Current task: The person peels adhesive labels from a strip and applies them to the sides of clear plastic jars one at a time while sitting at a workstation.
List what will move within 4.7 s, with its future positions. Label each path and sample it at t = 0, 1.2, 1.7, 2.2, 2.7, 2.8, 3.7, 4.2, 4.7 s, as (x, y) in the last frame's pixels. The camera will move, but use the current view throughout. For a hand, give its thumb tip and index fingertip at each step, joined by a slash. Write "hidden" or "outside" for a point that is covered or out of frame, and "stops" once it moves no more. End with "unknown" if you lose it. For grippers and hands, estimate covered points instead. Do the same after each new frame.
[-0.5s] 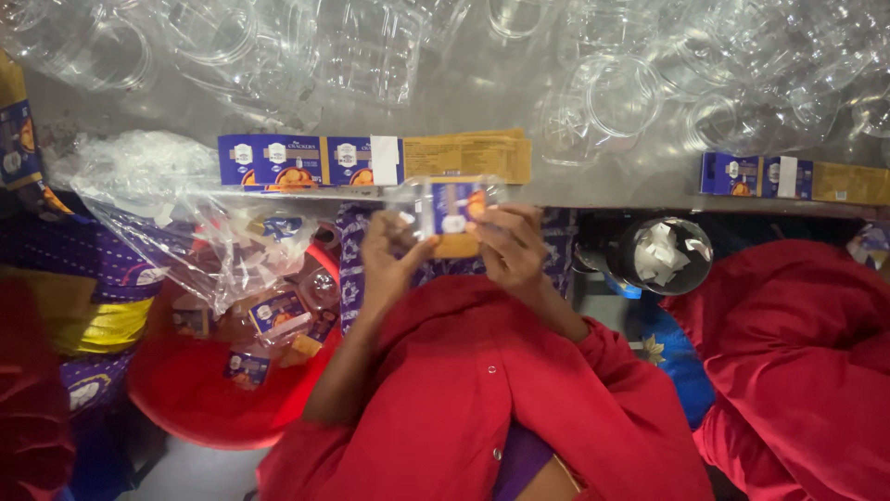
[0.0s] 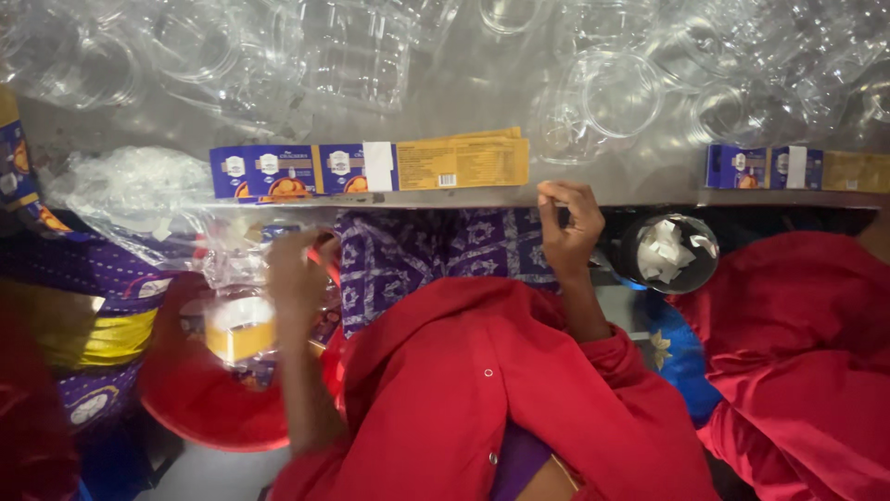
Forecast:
clear plastic jar with purple and gold label: (241, 327) (272, 316) stops
purple and gold label strip: (382, 166) (544, 236) (470, 264) (498, 245) (373, 249) (365, 273) (482, 274) (518, 245) (687, 234)
left hand: (337, 251)/(320, 238) (553, 344)/(549, 329) (476, 251)/(479, 239) (475, 244)/(482, 226) (253, 216)/(247, 196) (228, 238)/(233, 220) (491, 254)/(500, 233) (518, 241)/(521, 206) (623, 250)/(642, 203)
right hand: (542, 195)/(543, 187) (531, 200)/(533, 189) (488, 231)/(494, 219) (554, 211)/(535, 208) (476, 253)/(482, 242) (511, 251)/(519, 244) (544, 228)/(522, 221) (678, 227)/(682, 223) (681, 220)/(684, 208)

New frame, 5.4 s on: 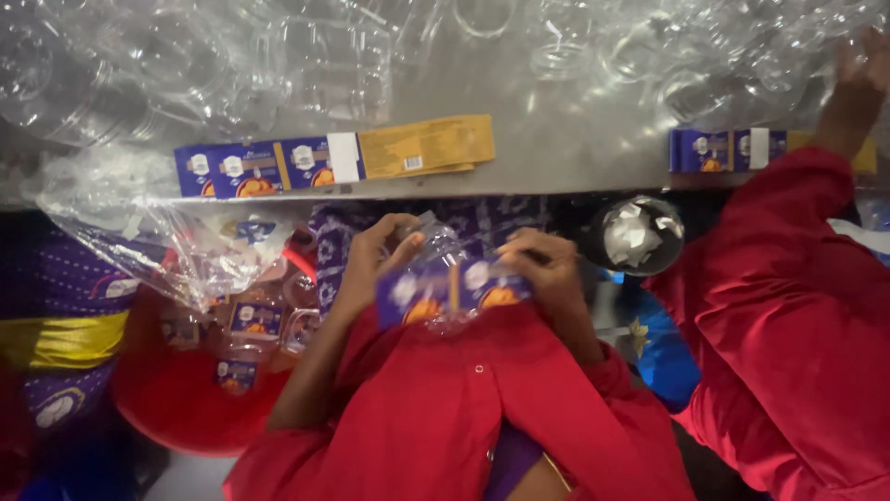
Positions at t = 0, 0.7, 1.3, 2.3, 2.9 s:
purple and gold label strip: (453, 288) (453, 309) (431, 219) (382, 256) (250, 323)
clear plastic jar: (442, 274) (441, 289) (455, 226) (375, 253) (255, 317)
left hand: (425, 240)/(420, 228) (428, 311)/(412, 279) (412, 242)/(406, 201) (364, 259)/(331, 254) (451, 174)/(446, 158)
right hand: (511, 256)/(511, 250) (491, 248)/(492, 240) (502, 208)/(522, 191) (470, 224)/(481, 209) (491, 219)/(494, 212)

